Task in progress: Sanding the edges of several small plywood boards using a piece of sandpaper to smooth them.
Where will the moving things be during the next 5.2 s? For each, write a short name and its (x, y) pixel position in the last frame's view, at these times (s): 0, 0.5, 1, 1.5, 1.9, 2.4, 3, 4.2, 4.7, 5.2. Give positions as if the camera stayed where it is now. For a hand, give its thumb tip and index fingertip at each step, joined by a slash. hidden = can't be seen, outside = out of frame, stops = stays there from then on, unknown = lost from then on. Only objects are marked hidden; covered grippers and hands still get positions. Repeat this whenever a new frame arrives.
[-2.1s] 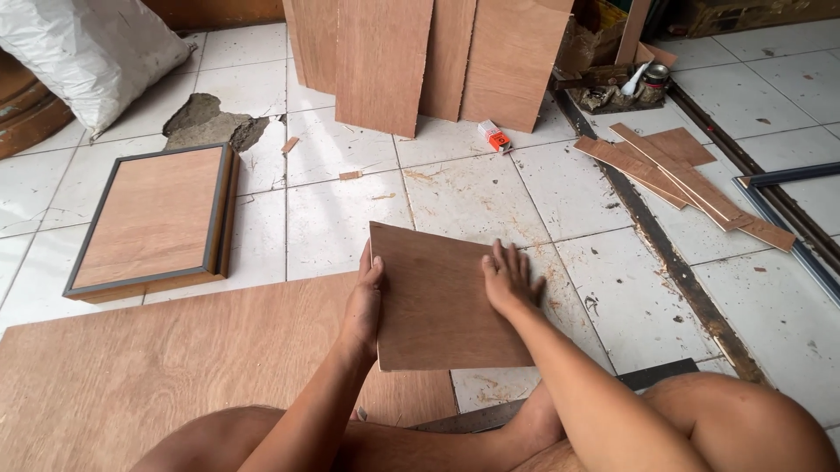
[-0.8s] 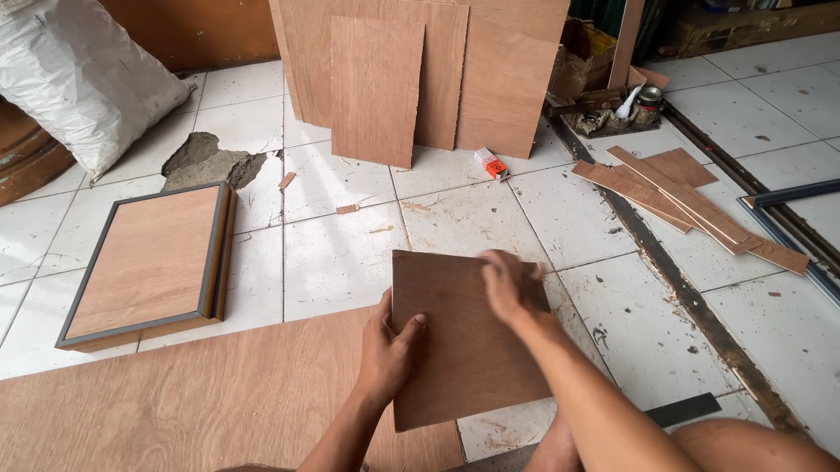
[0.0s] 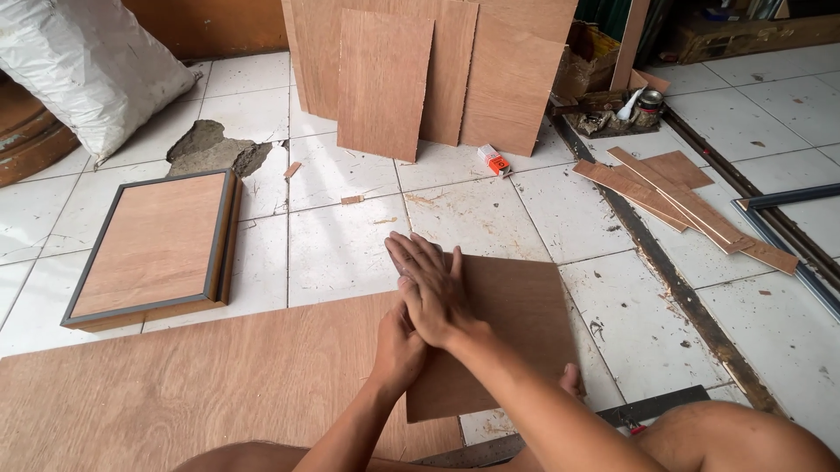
small plywood board: (488, 333) (477, 328) (487, 335) (483, 339) (487, 340) (474, 342) (477, 344) (483, 335) (481, 337) (481, 342)
piece of sandpaper: (412, 254) (520, 232) (457, 260) (459, 265) (429, 264) (480, 276) (481, 274) (570, 253) (535, 264) (498, 266)
left hand: (430, 318)/(433, 302) (433, 315)/(427, 284) (432, 321)/(421, 289) (435, 322)/(426, 304) (440, 325)/(421, 302) (431, 325)/(419, 307) (435, 325)/(422, 311) (430, 319)/(421, 300) stops
right hand: (404, 280)/(388, 240) (533, 239)/(542, 210) (456, 273)/(444, 247) (461, 283)/(455, 273) (440, 278)/(424, 265) (483, 281)/(470, 273) (487, 284)/(471, 272) (560, 268)/(561, 235) (538, 274)/(529, 255) (503, 274)/(487, 255)

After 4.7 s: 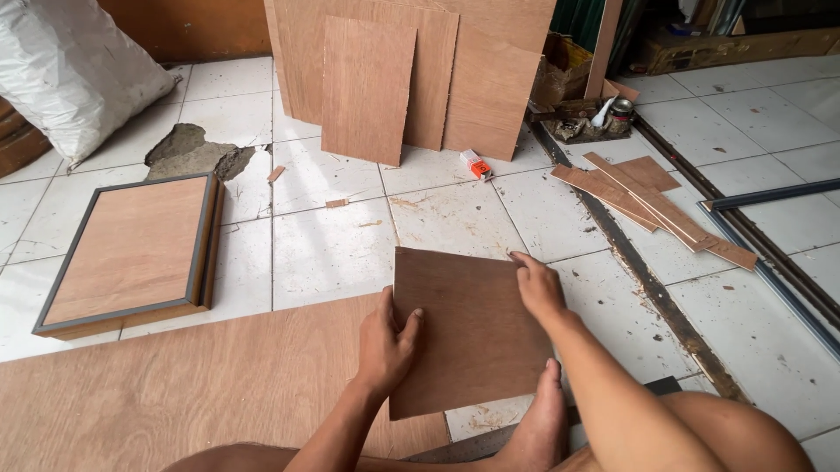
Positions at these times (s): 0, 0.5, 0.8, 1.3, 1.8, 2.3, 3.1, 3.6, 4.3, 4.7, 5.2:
small plywood board: (470, 330) (470, 336) (480, 337) (431, 321) (424, 311) stops
piece of sandpaper: (521, 261) (486, 263) (437, 254) (504, 245) (469, 228) (463, 224) (465, 219) (464, 220) (463, 220) (460, 225) (436, 294)
left hand: (416, 313)/(409, 301) (420, 318)/(411, 300) (427, 320)/(406, 293) (372, 308)/(334, 267) (435, 300)/(423, 276) (421, 268)/(423, 276) (401, 264)/(411, 262) (432, 288)/(428, 279) (429, 294)/(427, 284) (404, 283)/(415, 276) (369, 304)/(337, 320)
right hand: (524, 271)/(515, 253) (491, 271)/(475, 252) (437, 276)/(415, 245) (520, 249)/(489, 236) (481, 245)/(450, 217) (480, 233)/(448, 208) (486, 227)/(449, 201) (486, 227)/(449, 201) (484, 226)/(447, 200) (479, 231)/(441, 207) (437, 321)/(434, 288)

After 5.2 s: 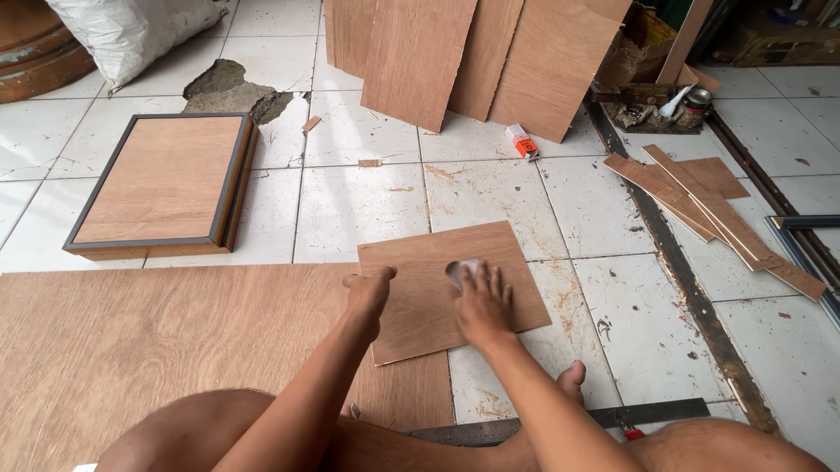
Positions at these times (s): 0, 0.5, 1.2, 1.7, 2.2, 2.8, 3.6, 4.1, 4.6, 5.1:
small plywood board: (449, 288) (447, 277) (512, 269) (493, 253) (435, 246) (445, 255) (441, 253) (461, 271) (476, 288) (481, 292)
piece of sandpaper: (465, 274) (532, 266) (584, 230) (541, 310) (535, 284) (491, 292) (522, 286) (531, 278) (521, 289) (473, 260)
left hand: (393, 273)/(358, 283) (393, 255)/(385, 244) (400, 268)/(366, 263) (466, 329)/(470, 356) (396, 281)/(388, 261) (407, 267)/(389, 263) (409, 268)/(391, 264) (428, 285)/(411, 276) (430, 309)/(421, 295) (442, 321)/(438, 303)
right hand: (462, 302)/(464, 267) (528, 284)/(528, 262) (578, 224)/(575, 221) (539, 286)/(536, 278) (520, 300)/(538, 267) (486, 305)/(480, 281) (523, 319)/(526, 277) (528, 297)/(531, 273) (490, 281)/(501, 265) (450, 277)/(446, 244)

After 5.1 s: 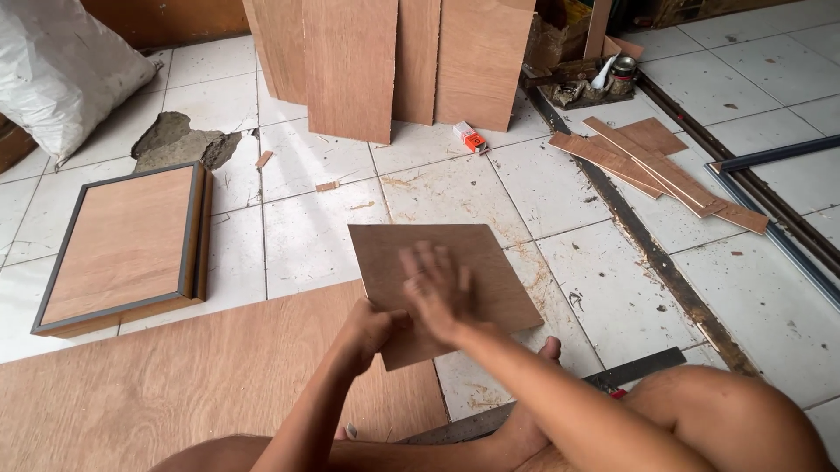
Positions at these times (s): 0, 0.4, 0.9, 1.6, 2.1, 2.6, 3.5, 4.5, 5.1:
small plywood board: (441, 288) (446, 288) (447, 283) (468, 288) (477, 296) (445, 288) (385, 273) (384, 266) (373, 264)
piece of sandpaper: (428, 260) (433, 246) (409, 232) (444, 215) (400, 225) (461, 237) (423, 276) (477, 287) (445, 236)
left hand: (410, 324)/(406, 308) (410, 320)/(404, 308) (412, 314)/(404, 307) (431, 324)/(424, 311) (434, 328)/(424, 314) (402, 307)/(398, 282) (319, 268)/(308, 250) (331, 281)/(318, 283) (336, 276)/(319, 266)
right hand: (409, 281)/(400, 250) (413, 256)/(416, 233) (388, 251)/(387, 220) (430, 205)/(427, 228) (408, 235)/(406, 205) (448, 247)/(459, 222) (429, 303)/(412, 272) (489, 288)/(482, 278) (447, 277)/(437, 235)

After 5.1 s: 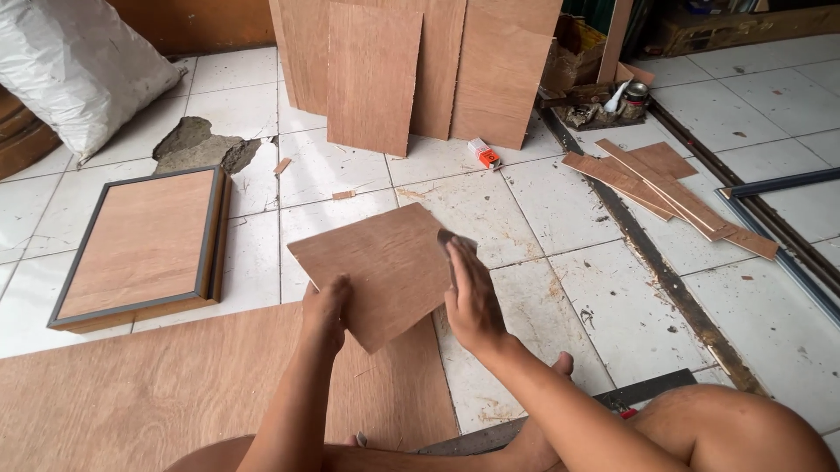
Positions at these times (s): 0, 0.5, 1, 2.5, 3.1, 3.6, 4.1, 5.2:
small plywood board: (383, 271) (381, 280) (398, 254) (364, 269) (373, 270) (366, 273) (370, 272) (407, 250)
piece of sandpaper: (455, 244) (468, 276) (468, 270) (436, 308) (433, 319) (451, 314) (430, 321) (536, 326)
left hand: (347, 282)/(330, 273) (339, 288)/(317, 286) (293, 245)/(349, 245) (361, 292)/(362, 308) (364, 298)/(361, 313) (363, 296)/(360, 310) (365, 297)/(359, 311) (391, 276)/(392, 308)
right hand: (457, 284)/(448, 243) (474, 297)/(460, 278) (476, 298)/(466, 268) (440, 332)/(422, 300) (446, 354)/(415, 306) (451, 344)/(438, 304) (431, 355)/(409, 311) (421, 284)/(424, 251)

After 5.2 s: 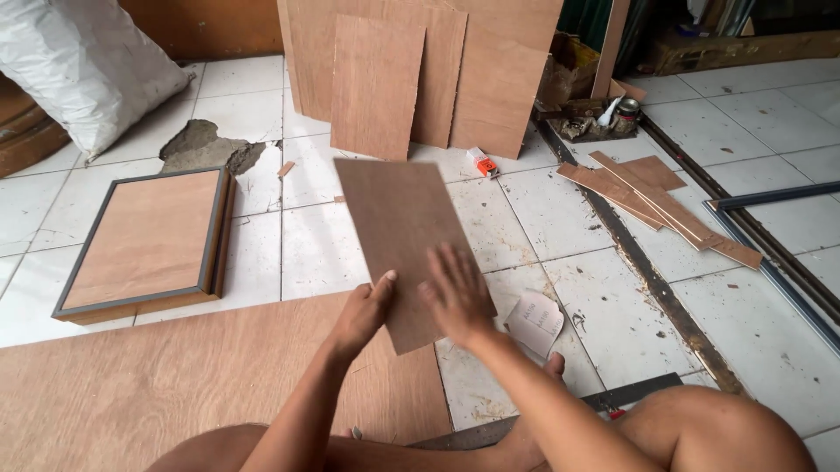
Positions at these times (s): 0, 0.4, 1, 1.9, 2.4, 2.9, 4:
small plywood board: (413, 249) (418, 266) (410, 276) (440, 308) (409, 262) (464, 237) (417, 269)
left hand: (398, 273)/(397, 305) (378, 293)/(339, 255) (348, 276)/(364, 297) (376, 269)/(383, 301) (341, 260)/(324, 249) (377, 259)/(362, 262) (382, 270)/(329, 238)
right hand: (426, 282)/(429, 251) (460, 266)/(467, 264) (460, 279)/(485, 247) (530, 216)/(538, 225) (495, 225)/(461, 237) (510, 230)/(504, 231) (458, 253)/(458, 263)

